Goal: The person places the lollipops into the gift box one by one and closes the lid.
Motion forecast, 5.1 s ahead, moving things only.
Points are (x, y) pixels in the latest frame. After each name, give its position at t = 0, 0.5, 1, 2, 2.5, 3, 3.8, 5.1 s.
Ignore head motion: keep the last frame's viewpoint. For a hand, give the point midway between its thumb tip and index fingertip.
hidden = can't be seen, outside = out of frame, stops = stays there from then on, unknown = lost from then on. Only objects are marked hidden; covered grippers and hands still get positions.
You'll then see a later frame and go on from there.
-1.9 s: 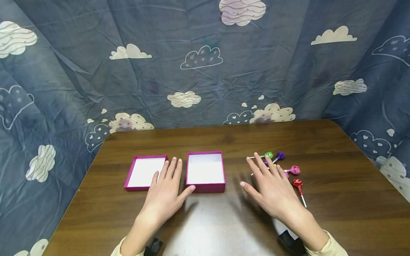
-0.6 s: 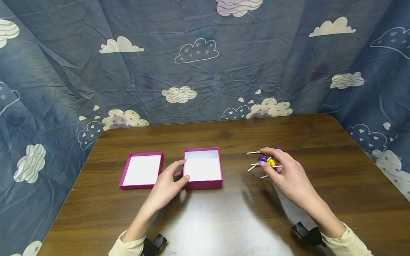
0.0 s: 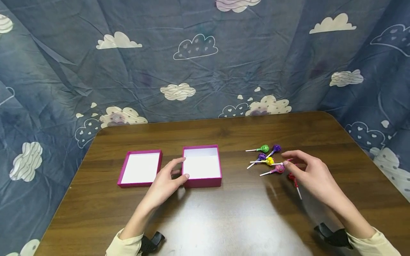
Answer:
red lollipop: (294, 181) (294, 181) (294, 178) (282, 176) (276, 168) (262, 163) (242, 156) (202, 153)
right hand: (287, 159) (298, 172) (295, 177) (283, 175) (277, 167) (266, 164) (245, 157) (207, 153)

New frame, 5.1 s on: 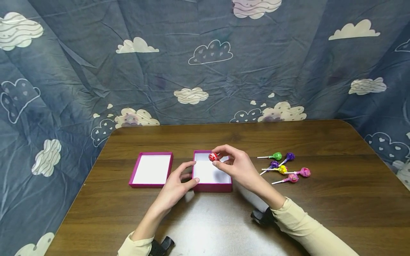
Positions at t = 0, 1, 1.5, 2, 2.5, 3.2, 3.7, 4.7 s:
red lollipop: (214, 157) (201, 161) (199, 162) stops
right hand: (219, 157) (207, 161) (204, 163) (204, 163) (206, 162) (214, 162) (229, 161) (273, 171)

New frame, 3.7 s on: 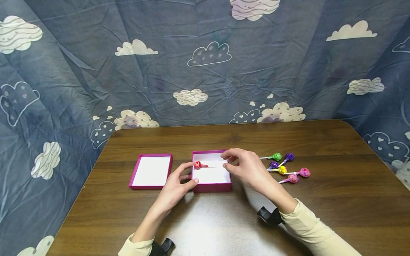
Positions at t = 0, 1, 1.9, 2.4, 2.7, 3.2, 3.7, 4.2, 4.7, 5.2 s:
pink lollipop: (291, 179) (291, 179) (291, 179) (290, 177) (289, 176) (289, 177) (287, 176) (286, 175) (285, 175) (275, 168)
right hand: (228, 161) (272, 171) (295, 173) (293, 174) (291, 173) (291, 174) (290, 176) (288, 176) (286, 176) (277, 168)

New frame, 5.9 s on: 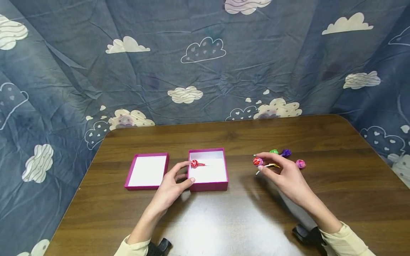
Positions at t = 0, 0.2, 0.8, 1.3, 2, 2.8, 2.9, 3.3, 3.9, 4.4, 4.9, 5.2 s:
pink lollipop: (258, 161) (254, 160) (241, 158) (229, 158) (214, 157) (201, 161) (200, 162) (197, 165) (195, 169) stops
right hand: (262, 162) (258, 160) (246, 157) (234, 157) (220, 157) (206, 160) (206, 161) (203, 165) (200, 169) (202, 168) stops

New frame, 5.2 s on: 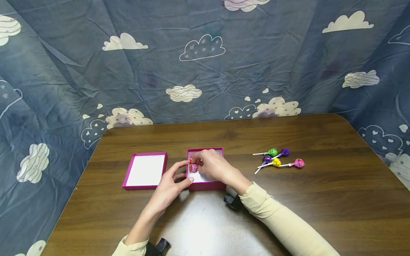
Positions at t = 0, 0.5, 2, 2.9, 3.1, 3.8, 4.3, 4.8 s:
right hand: (203, 166) (210, 157) (276, 157) (279, 160) (277, 161) (279, 163) (277, 164) (273, 161)

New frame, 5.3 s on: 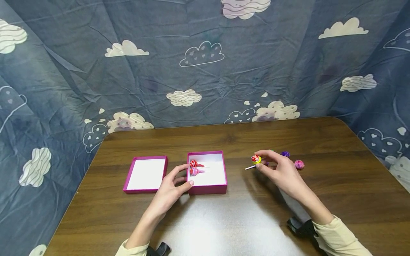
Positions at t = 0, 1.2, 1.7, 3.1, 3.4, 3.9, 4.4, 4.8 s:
yellow lollipop: (257, 160) (219, 159) (206, 163) (193, 177) (193, 177) (194, 183) stops
right hand: (261, 160) (224, 159) (211, 163) (200, 177) (200, 177) (203, 170) (214, 163) (226, 158)

